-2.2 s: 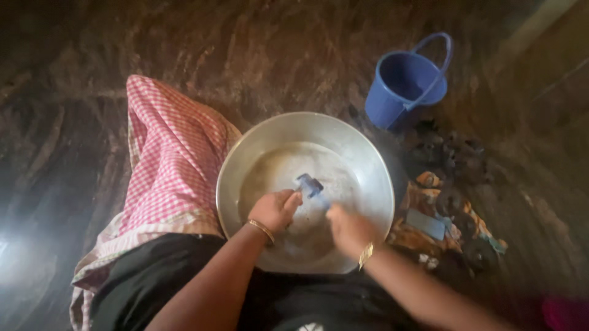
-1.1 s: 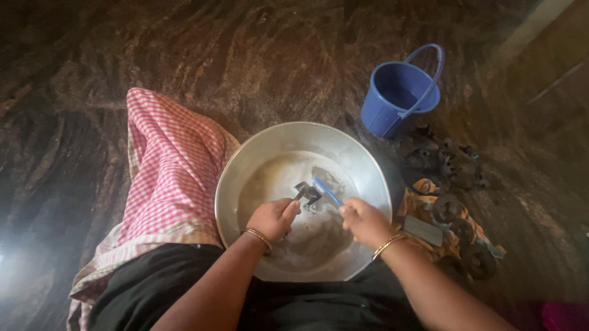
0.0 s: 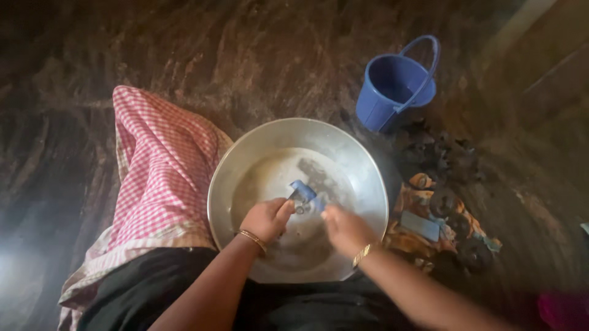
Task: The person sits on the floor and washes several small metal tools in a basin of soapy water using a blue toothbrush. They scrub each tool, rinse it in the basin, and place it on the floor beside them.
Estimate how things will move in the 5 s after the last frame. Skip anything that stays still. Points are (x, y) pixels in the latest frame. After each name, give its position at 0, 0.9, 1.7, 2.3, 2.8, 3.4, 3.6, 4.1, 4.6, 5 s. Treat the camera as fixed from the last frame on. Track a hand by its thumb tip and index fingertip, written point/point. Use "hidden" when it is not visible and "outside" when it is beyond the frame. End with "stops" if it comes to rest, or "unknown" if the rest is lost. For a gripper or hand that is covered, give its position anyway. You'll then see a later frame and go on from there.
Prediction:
blue toothbrush: (315, 200) (310, 204) (314, 201) (313, 186) (311, 184) (309, 194) (315, 185) (322, 198) (319, 196) (323, 200)
right hand: (325, 214)/(325, 211) (325, 214)/(326, 215) (325, 212)/(326, 211) (319, 210)/(318, 209) (317, 214)/(316, 213) (317, 211)/(317, 210) (320, 212)/(319, 212) (328, 215)/(331, 219) (326, 214)/(331, 217) (333, 220)/(339, 224)

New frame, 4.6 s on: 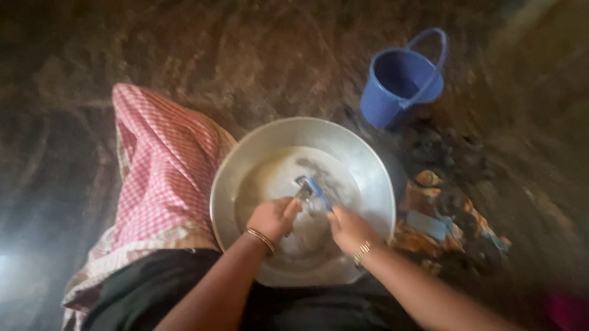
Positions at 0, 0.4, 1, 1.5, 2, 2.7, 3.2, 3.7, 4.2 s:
blue toothbrush: (321, 196) (325, 200) (311, 197) (306, 190) (305, 186) (325, 190) (334, 177) (341, 174) (340, 188)
black metal stove ring with prongs: (301, 194) (300, 192) (288, 203) (294, 202) (291, 205) (291, 204) (284, 173) (276, 186) (282, 184)
left hand: (297, 202)/(298, 210) (296, 200)/(297, 212) (276, 189)/(276, 181) (284, 189)/(281, 183) (281, 188)/(279, 181) (279, 188)/(275, 179) (281, 197)/(288, 175) (277, 236)/(272, 183) (270, 207)/(267, 190)
right hand: (328, 215)/(333, 217) (335, 220)/(341, 225) (327, 218)/(326, 209) (316, 210)/(317, 208) (319, 210)/(319, 207) (340, 213)/(338, 211) (352, 197)/(348, 190) (358, 194)/(353, 179) (356, 201)/(350, 194)

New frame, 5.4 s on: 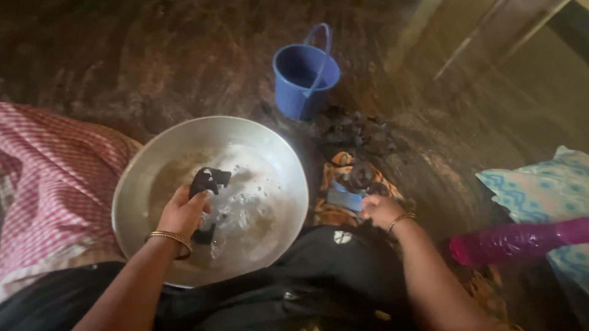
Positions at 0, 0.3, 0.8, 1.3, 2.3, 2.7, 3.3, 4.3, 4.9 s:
blue toothbrush: (352, 195) (353, 209) (373, 195) (252, 193) (241, 196) (235, 187) (245, 198) (251, 193) (243, 200)
black metal stove ring with prongs: (205, 191) (214, 192) (211, 192) (213, 200) (222, 200) (212, 197) (217, 200) stops
left hand: (205, 195)/(204, 197) (212, 198)/(206, 189) (209, 200)/(209, 196) (214, 206)/(213, 203) (227, 205)/(219, 208) (221, 204)/(216, 208) stops
right hand: (362, 206)/(359, 210) (361, 217)/(363, 222) (389, 210)/(390, 214) (273, 201)/(274, 200) (258, 206)/(268, 210) (257, 201)/(264, 200) (264, 200)/(272, 199) (265, 197)/(271, 197) (264, 203)/(268, 203)

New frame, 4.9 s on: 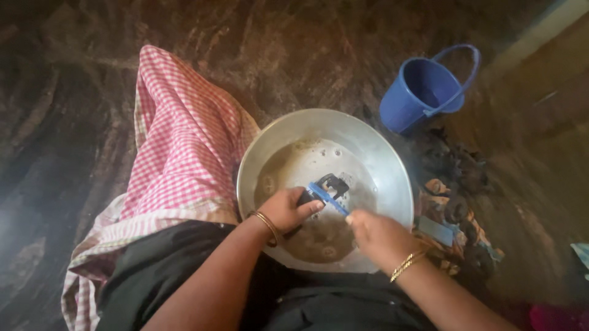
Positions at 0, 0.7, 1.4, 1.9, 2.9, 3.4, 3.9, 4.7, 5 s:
blue toothbrush: (332, 201) (342, 195) (332, 194) (349, 189) (343, 190) (345, 186) (343, 184) (351, 190) (351, 189)
right hand: (357, 212)/(355, 212) (357, 213)/(359, 217) (355, 206)/(354, 208) (356, 205)/(357, 210) (357, 208)/(359, 213) (360, 201)/(362, 206) (356, 199)/(361, 206) (364, 203)/(369, 212) (364, 204)/(369, 212)

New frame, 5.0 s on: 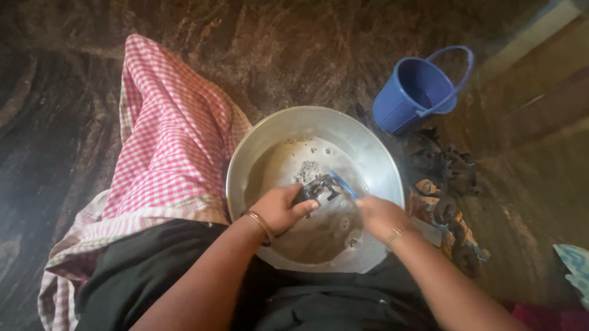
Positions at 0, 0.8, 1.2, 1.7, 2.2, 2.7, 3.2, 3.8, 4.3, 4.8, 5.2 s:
blue toothbrush: (347, 188) (354, 192) (354, 204) (345, 196) (341, 192) (337, 188) (335, 198) (327, 200) (318, 192) (328, 198) (329, 203)
black metal stove ring with prongs: (314, 191) (317, 195) (315, 186) (314, 188) (314, 187) (314, 185) (314, 181) (306, 196) (301, 189) (309, 195) (307, 197)
left hand: (320, 203)/(307, 202) (321, 208)/(308, 199) (319, 199)/(303, 190) (321, 196)/(305, 194) (323, 196)/(304, 193) (324, 195)/(304, 194) (327, 184)/(309, 165) (303, 183)/(300, 173) (312, 192)/(298, 173) (321, 207)/(306, 179) (317, 206)/(301, 178)
right hand: (360, 204)/(365, 211) (367, 204)/(372, 208) (373, 220)/(376, 222) (359, 209)/(365, 213) (354, 208)/(361, 211) (348, 204)/(354, 208) (345, 208)/(345, 212) (343, 215)/(338, 206) (336, 211)/(333, 212) (346, 217)/(346, 216) (349, 222)/(347, 223)

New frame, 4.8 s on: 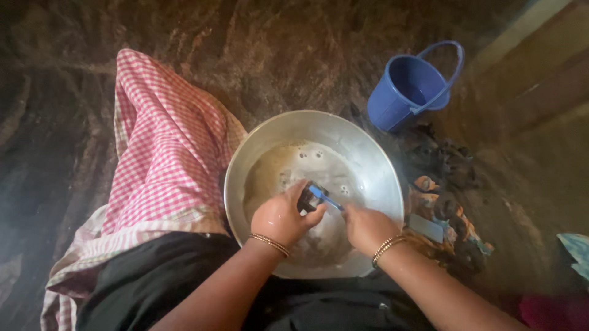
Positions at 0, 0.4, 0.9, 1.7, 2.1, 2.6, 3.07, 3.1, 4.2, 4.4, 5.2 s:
blue toothbrush: (329, 200) (330, 205) (329, 204) (322, 201) (319, 196) (317, 194) (322, 195) (321, 195) (327, 216) (329, 213) (334, 203)
right hand: (348, 218)/(348, 217) (351, 223)/(349, 224) (351, 226)/(349, 226) (338, 216)/(336, 216) (333, 209)/(336, 211) (330, 208)/(330, 208) (338, 214)/(336, 213) (336, 212)/(334, 211) (350, 228)/(347, 229) (349, 226)/(350, 231) (355, 228)/(353, 227)

